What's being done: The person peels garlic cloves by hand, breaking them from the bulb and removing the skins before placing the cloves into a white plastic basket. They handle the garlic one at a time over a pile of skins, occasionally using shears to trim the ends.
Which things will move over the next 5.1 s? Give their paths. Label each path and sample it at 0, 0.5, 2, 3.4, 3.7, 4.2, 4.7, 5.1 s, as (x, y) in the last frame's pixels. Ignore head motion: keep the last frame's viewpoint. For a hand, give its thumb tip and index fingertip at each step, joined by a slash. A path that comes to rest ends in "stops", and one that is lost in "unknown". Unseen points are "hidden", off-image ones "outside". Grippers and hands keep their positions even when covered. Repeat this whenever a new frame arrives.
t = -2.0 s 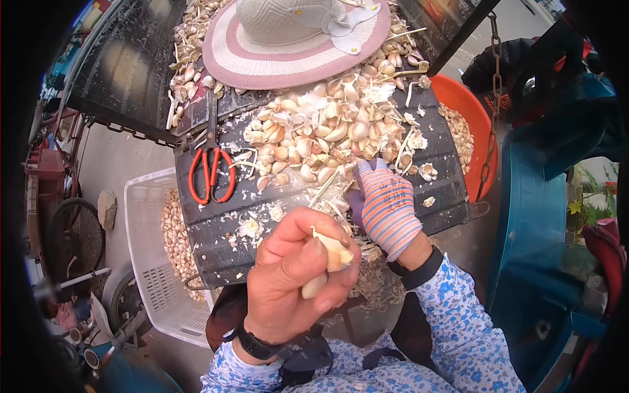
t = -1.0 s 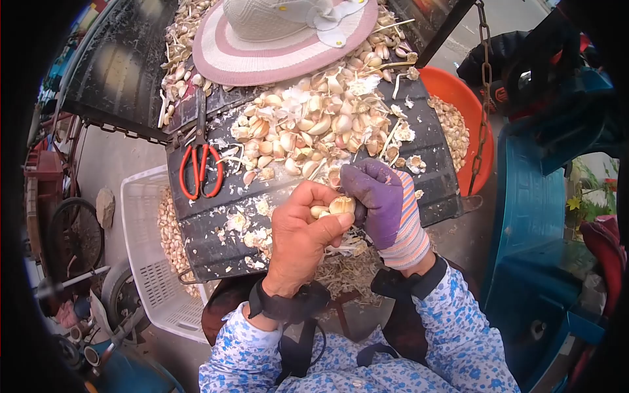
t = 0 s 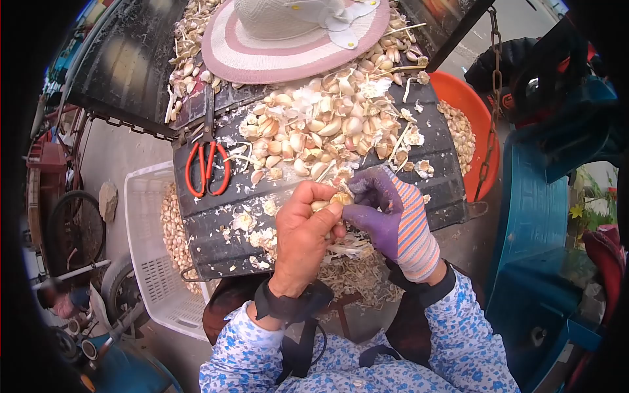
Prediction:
small garlic clove: hidden hidden hidden (366, 195) (464, 140) hidden hidden hidden
white garlic clove: hidden hidden hidden hidden hidden (308, 199) (299, 224) (299, 227)
white garlic clove: hidden hidden hidden hidden hidden (343, 205) (310, 196) (305, 214)
left hand: (338, 205)/(337, 195) (312, 182)/(341, 189) (333, 226)/(332, 205) (324, 198)/(327, 192) (330, 194)/(331, 189) (277, 175)/(320, 182) (280, 190)/(314, 186) (271, 183)/(317, 185)
right hand: (349, 210)/(354, 187) (368, 193)/(365, 174) (363, 180)/(367, 166) (373, 200)/(376, 193) (461, 147)/(460, 140) (350, 212)/(347, 195) (323, 211)/(313, 185) (322, 223)/(305, 202)

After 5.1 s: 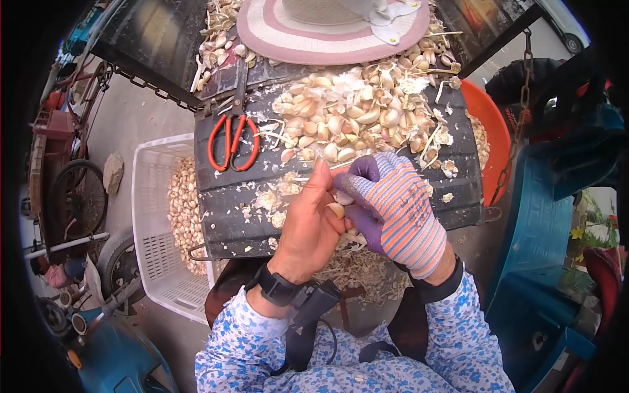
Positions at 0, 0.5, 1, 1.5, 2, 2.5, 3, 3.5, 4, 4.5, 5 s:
white garlic clove: (335, 209) (331, 222) (327, 220) (330, 218) (344, 218) (232, 190) hidden hidden hidden hidden hidden
white garlic clove: (344, 196) (358, 190) (364, 190) hidden hidden hidden hidden hidden hidden hidden hidden
pinkish garlic clove: hidden hidden hidden hidden hidden hidden (375, 174) (384, 186) (397, 201) hidden hidden
left hand: (313, 160)/(357, 169) (324, 169)/(356, 182) (342, 187)/(349, 185) (338, 182)/(351, 185) (347, 180)/(365, 187) (231, 160)/(234, 160) (366, 187)/(361, 171) (381, 189)/(385, 177) (329, 179)/(325, 155) (344, 180)/(344, 157) (361, 176)/(366, 169)
right hand: (359, 207)/(347, 184) (360, 207)/(359, 176) (367, 209)/(365, 179) (373, 215)/(371, 176) (441, 228)/(434, 190) (431, 129)/(434, 106) (394, 175)/(392, 163) (398, 176)/(393, 167) (402, 191)/(394, 179) (401, 185)/(407, 164) (423, 158)/(425, 138)

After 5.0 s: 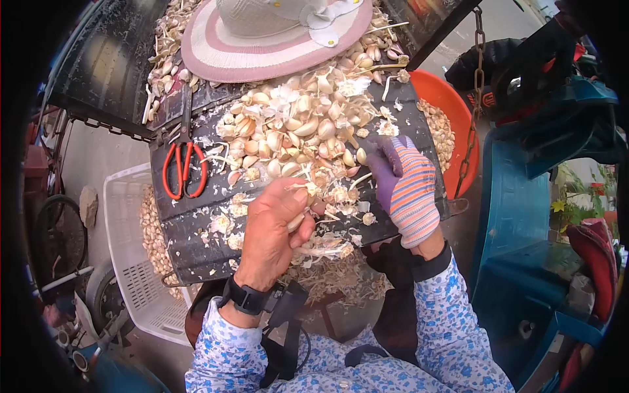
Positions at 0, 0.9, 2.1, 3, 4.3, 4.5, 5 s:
handful of garlic cloves: (296, 222) (287, 217) (287, 232) hidden (301, 212) stops
yellowish garlic clove: hidden hidden hidden (336, 189) (317, 203) (314, 206) (336, 209)
left hand: (301, 192)/(306, 182) (308, 210)/(304, 205) (276, 184)/(304, 193) (324, 210)/(325, 215) (322, 217)/(322, 197) (323, 219)/(322, 201) (341, 217)/(339, 205)
right hand: (367, 162)/(369, 141) (311, 198)/(311, 195) (355, 153)/(359, 144) (331, 195)/(326, 180) (331, 210)/(327, 193) (330, 211)/(326, 194) (342, 186)/(343, 178)

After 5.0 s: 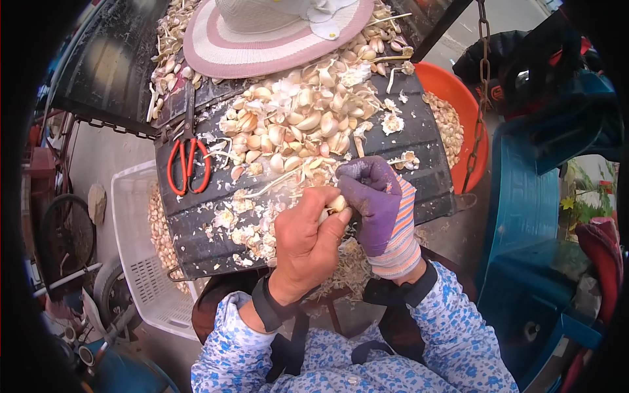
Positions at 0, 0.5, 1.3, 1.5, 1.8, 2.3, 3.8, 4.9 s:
handful of garlic cloves: (303, 211) (308, 211) (322, 222) (312, 260) (225, 318) (152, 357) hidden (139, 345)
yellowish garlic clove: (337, 203) (316, 188) (332, 202) hidden hidden hidden hidden hidden
left hand: (342, 211)/(340, 199) (307, 186)/(324, 186) (323, 197)/(336, 199) (318, 238)/(331, 217) (196, 299)/(207, 287) (131, 355)/(138, 342) outside (123, 360)/(134, 331)
right hand: (343, 179)/(344, 172) (328, 204)/(322, 168) (339, 210)/(337, 191) (331, 241)/(328, 229) (314, 258)/(311, 252) (304, 305)/(301, 287) outside (249, 357)/(245, 340)

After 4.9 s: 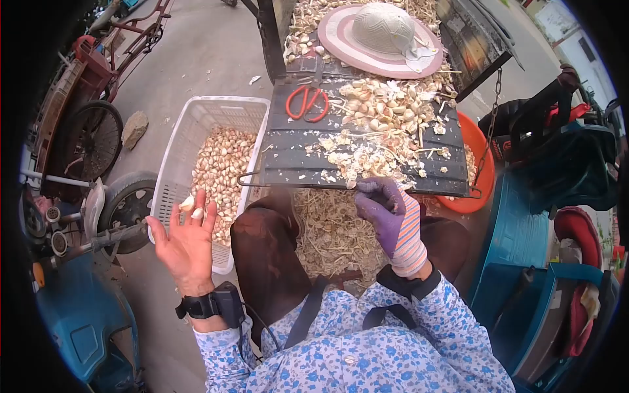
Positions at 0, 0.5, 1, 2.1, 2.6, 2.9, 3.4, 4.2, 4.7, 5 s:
left hand: (159, 213)/(191, 196) (379, 156)/(380, 141) (380, 146)/(385, 139) (389, 133)/(392, 129) (393, 130)/(397, 126) (396, 136)/(399, 138) (399, 138)/(399, 142) (396, 143)/(398, 149) (373, 131)/(379, 135) (365, 130)/(368, 133)
right hand: (363, 200)/(363, 187) (419, 162)/(423, 153) (395, 150)/(396, 144) (413, 136)/(413, 134) (416, 129)/(409, 131) (407, 131)/(404, 136) (408, 130)/(405, 138) (401, 132)/(401, 133) (403, 129)/(404, 122) (398, 136)/(396, 126)

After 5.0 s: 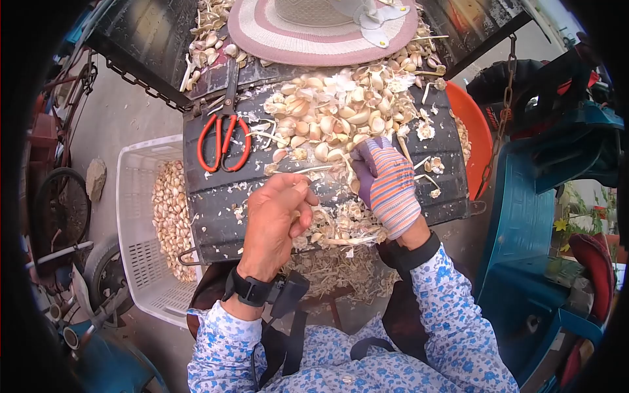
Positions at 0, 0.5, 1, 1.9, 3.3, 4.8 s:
left hand: (302, 183)/(309, 182) (308, 182)/(313, 180) (338, 161)/(342, 155) (360, 138)/(357, 147) (341, 195)/(348, 202) (357, 186)/(369, 153)
right hand: (361, 166)/(356, 151) (357, 173)/(359, 153) (368, 173)/(370, 160) (444, 158)/(442, 151) (359, 198)/(357, 184) (377, 141)/(349, 161)

